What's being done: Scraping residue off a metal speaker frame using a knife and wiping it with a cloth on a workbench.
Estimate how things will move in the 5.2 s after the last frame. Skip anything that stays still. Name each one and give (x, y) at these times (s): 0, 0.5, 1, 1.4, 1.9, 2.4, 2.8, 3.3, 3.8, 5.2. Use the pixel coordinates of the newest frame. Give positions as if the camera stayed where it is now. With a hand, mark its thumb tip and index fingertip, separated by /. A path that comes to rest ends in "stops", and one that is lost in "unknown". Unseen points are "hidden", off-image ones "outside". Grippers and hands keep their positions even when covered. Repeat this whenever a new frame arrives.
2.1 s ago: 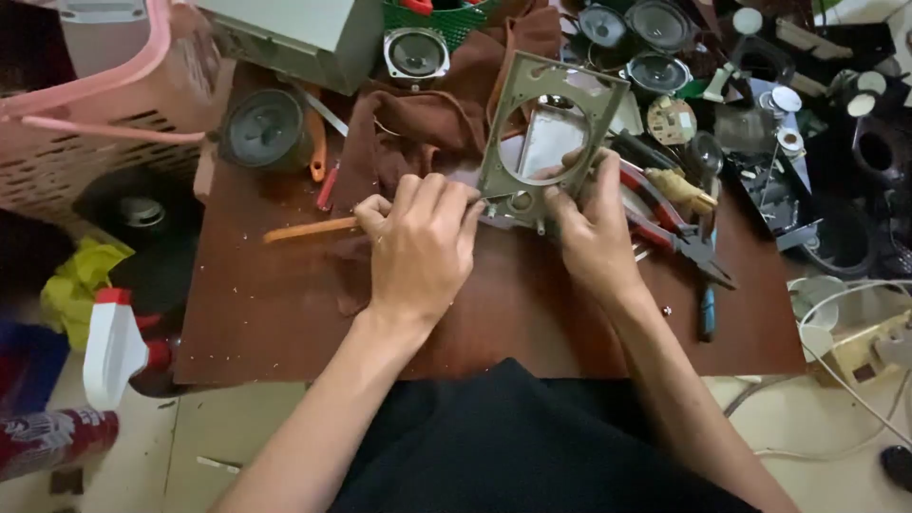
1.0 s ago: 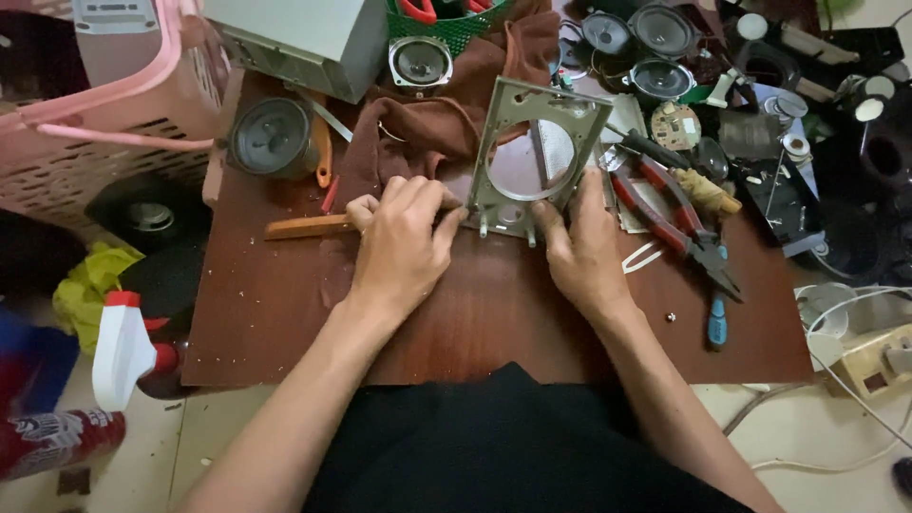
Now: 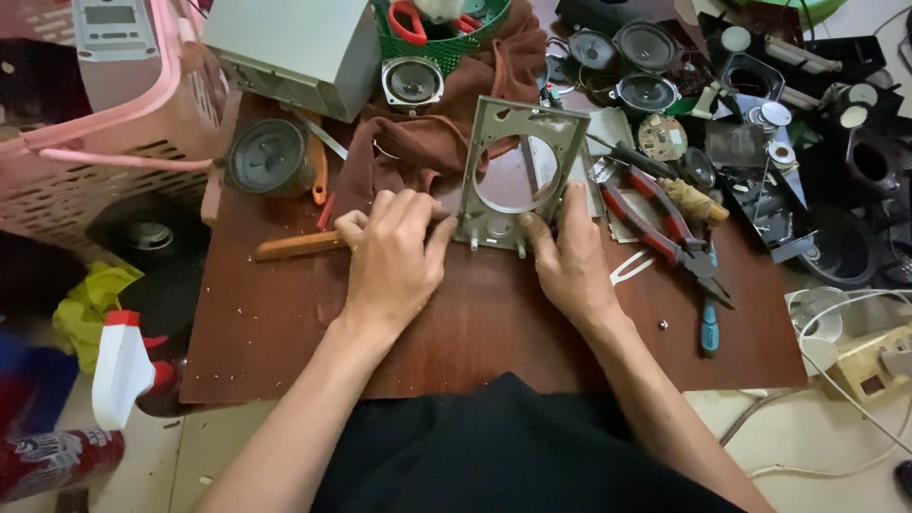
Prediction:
grey rectangular speaker frame: (520, 175) (517, 176) (515, 177) (516, 177) (515, 174) (515, 168) (507, 180) stops
wooden-handled knife: (372, 237) (386, 240) (374, 244) (368, 246) (366, 244) (369, 247) (389, 252) (341, 280) (397, 261) (313, 236)
left hand: (451, 224)/(442, 220) (467, 242)/(459, 238) (457, 243)/(444, 237) (452, 242)/(439, 238) (449, 238)/(439, 229) (442, 242)/(443, 224) (464, 267)/(473, 241) (408, 268)/(415, 240) (457, 272)/(443, 276) (407, 215)/(412, 216)
right hand: (525, 214)/(542, 193) (525, 213)/(542, 191) (526, 215)/(541, 196) (524, 214)/(540, 194) (528, 213)/(542, 195) (521, 210)/(556, 174) (480, 260)/(481, 227) (528, 220)/(514, 272) (528, 212)/(519, 237) (523, 225)/(548, 219)

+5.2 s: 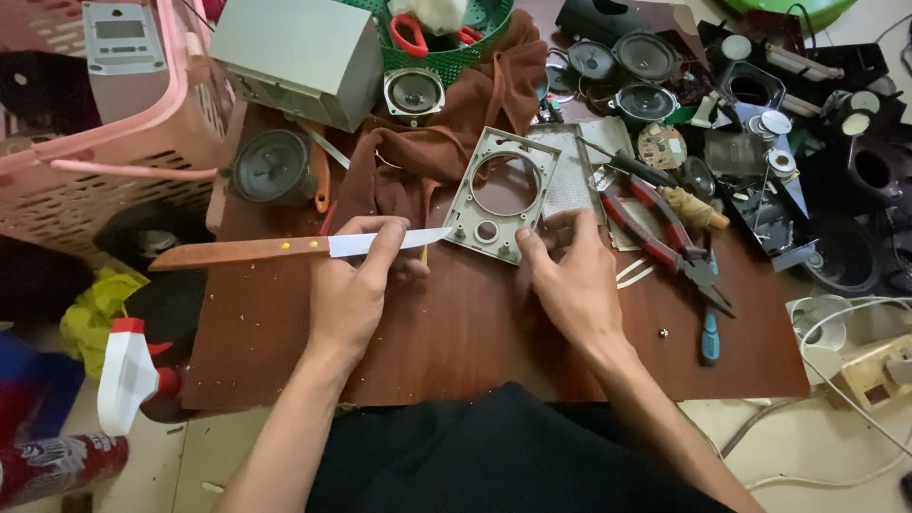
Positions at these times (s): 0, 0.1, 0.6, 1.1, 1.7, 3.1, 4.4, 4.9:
grey rectangular speaker frame: (500, 195) (500, 195) (498, 194) (493, 198) (502, 201) (491, 178) (519, 162) (501, 152)
wooden-handled knife: (314, 247) (313, 246) (313, 246) (310, 248) (333, 267) (374, 245) (442, 330) (435, 324)
left hand: (406, 225)/(412, 226) (405, 224)/(410, 224) (412, 229)/(406, 218) (414, 232)/(408, 220) (418, 240)/(422, 228) (463, 242)/(476, 233) (492, 271)/(499, 252) (491, 265)/(496, 243)
right hand: (521, 234)/(547, 228) (520, 234)/(543, 228) (504, 237)/(534, 227) (506, 249)/(530, 236) (543, 235)/(557, 218) (538, 205)/(535, 183) (522, 214)/(540, 203) (536, 206)/(546, 182)

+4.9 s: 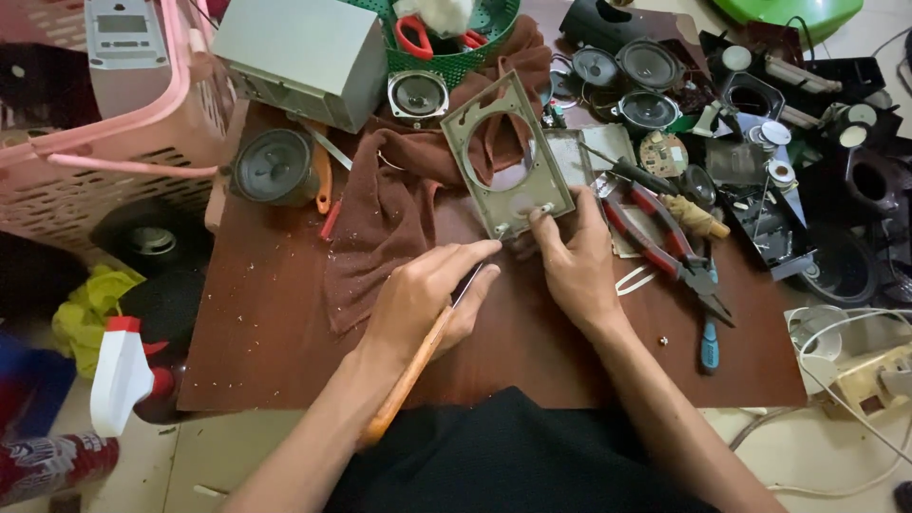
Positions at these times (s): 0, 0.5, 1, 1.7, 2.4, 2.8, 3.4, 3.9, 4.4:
grey rectangular speaker frame: (506, 157) (499, 160) (469, 191) (462, 200) (465, 203) (469, 195) (470, 191) stops
wooden-handled knife: (437, 328) (419, 302) (409, 263) (413, 251) (414, 260) (400, 250) (401, 251) (408, 251) (415, 252)
left hand: (494, 269)/(500, 248) (482, 252)/(487, 234) (478, 239)/(486, 227) (486, 235)/(495, 228) (490, 245)/(495, 235) (490, 245)/(497, 237) (489, 249)/(493, 240) (496, 243)/(503, 234) (494, 240)/(501, 232)
right hand: (540, 211)/(550, 188) (538, 222)/(556, 188) (531, 211)/(527, 193) (527, 209)/(514, 206) (527, 212)/(518, 210) stops

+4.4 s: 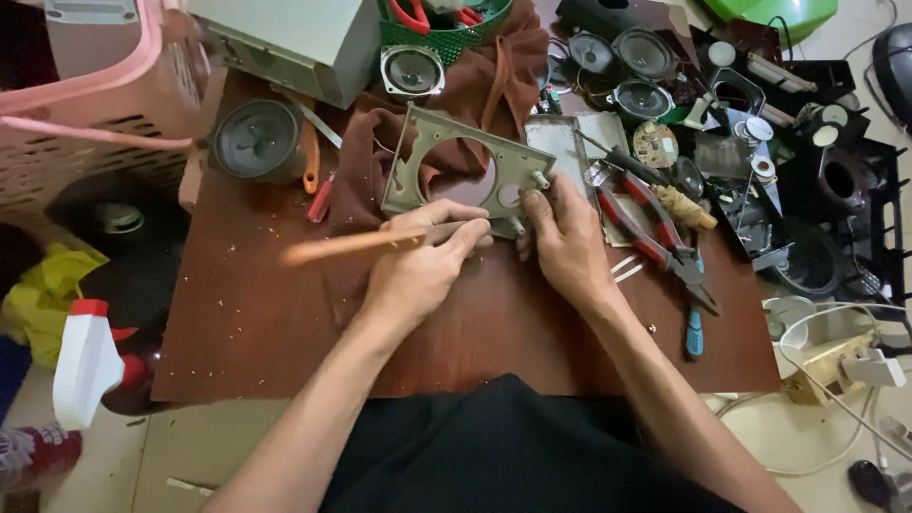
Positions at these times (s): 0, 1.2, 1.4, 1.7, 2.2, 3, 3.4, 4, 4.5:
grey rectangular speaker frame: (467, 172) (485, 147) (483, 154) (482, 153) (484, 147) (491, 146) (486, 148) (481, 150) (477, 152)
left hand: (493, 226)/(500, 218) (503, 214)/(510, 205) (507, 222)/(515, 213) (508, 221)/(515, 213) (495, 208)/(501, 196) (498, 213)/(503, 200) (503, 216)/(506, 205) stops
right hand: (528, 193)/(519, 197) (543, 185)/(532, 175) (541, 189)/(532, 175) (542, 186)/(531, 180) (541, 185)/(532, 179) (547, 187)/(539, 183) (541, 188)/(532, 187) (533, 196)/(532, 179) (524, 200)/(534, 171)

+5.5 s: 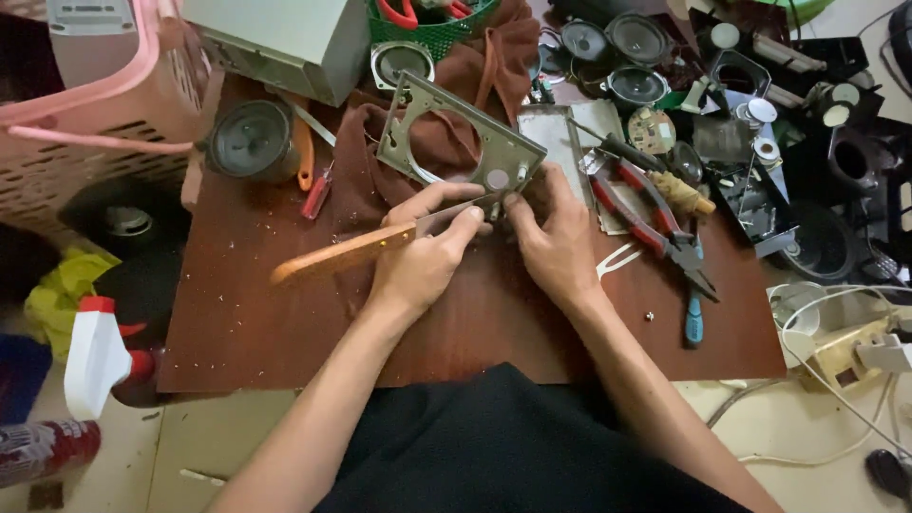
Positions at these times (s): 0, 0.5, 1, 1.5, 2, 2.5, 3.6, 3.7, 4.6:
grey rectangular speaker frame: (459, 143) (460, 145) (459, 147) (458, 158) stops
wooden-handled knife: (402, 232) (380, 174) (373, 171) (391, 169) (392, 172) (394, 177) (385, 171) (385, 170) (385, 163)
left hand: (487, 212)/(495, 191) (503, 182)/(474, 194) (484, 203)/(481, 191) (483, 199)/(486, 194) (488, 197)/(490, 191) (485, 199)/(489, 193) (482, 202)/(484, 194) stops
right hand: (509, 195)/(514, 172) (505, 187)/(509, 188) (510, 187)/(514, 188) (513, 194)/(517, 196) stops

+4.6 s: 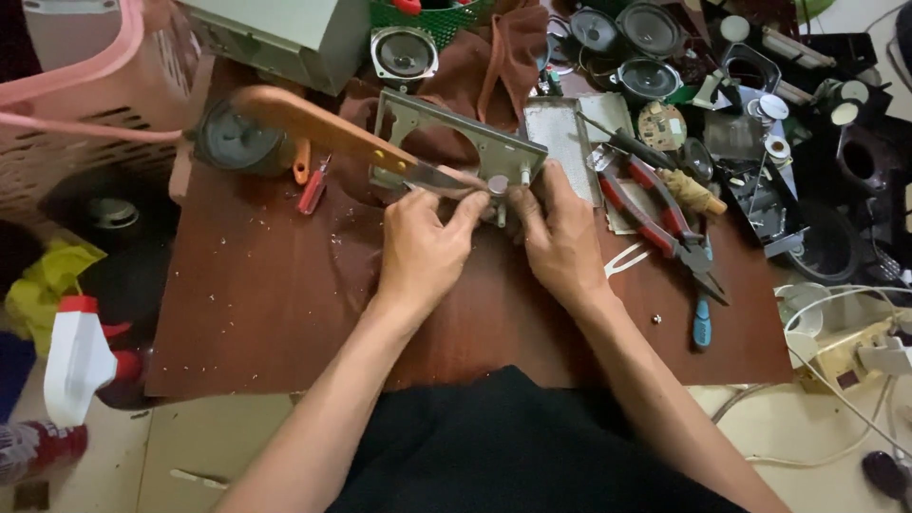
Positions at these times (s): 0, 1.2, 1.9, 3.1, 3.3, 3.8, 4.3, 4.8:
grey rectangular speaker frame: (457, 154) (519, 130) (517, 146) (513, 159) (513, 159) (520, 174) (517, 242) (513, 247)
wooden-handled knife: (388, 157) (341, 175) (351, 162) (434, 260) (414, 267) (410, 276) (412, 276) (412, 286)
left hand: (490, 196)/(486, 191) (464, 181)/(465, 171) (464, 175)/(470, 173) (480, 222)/(473, 238) (430, 210)/(441, 245) (416, 206)/(435, 224) (422, 208)/(439, 227) (437, 217)/(449, 238)
right hand: (522, 186)/(525, 193) (545, 180)/(568, 179) (513, 215)/(517, 255) (525, 212)/(526, 204) (571, 210)/(546, 148) (542, 234)/(534, 200) (490, 288)/(506, 267) (473, 303)/(507, 172)

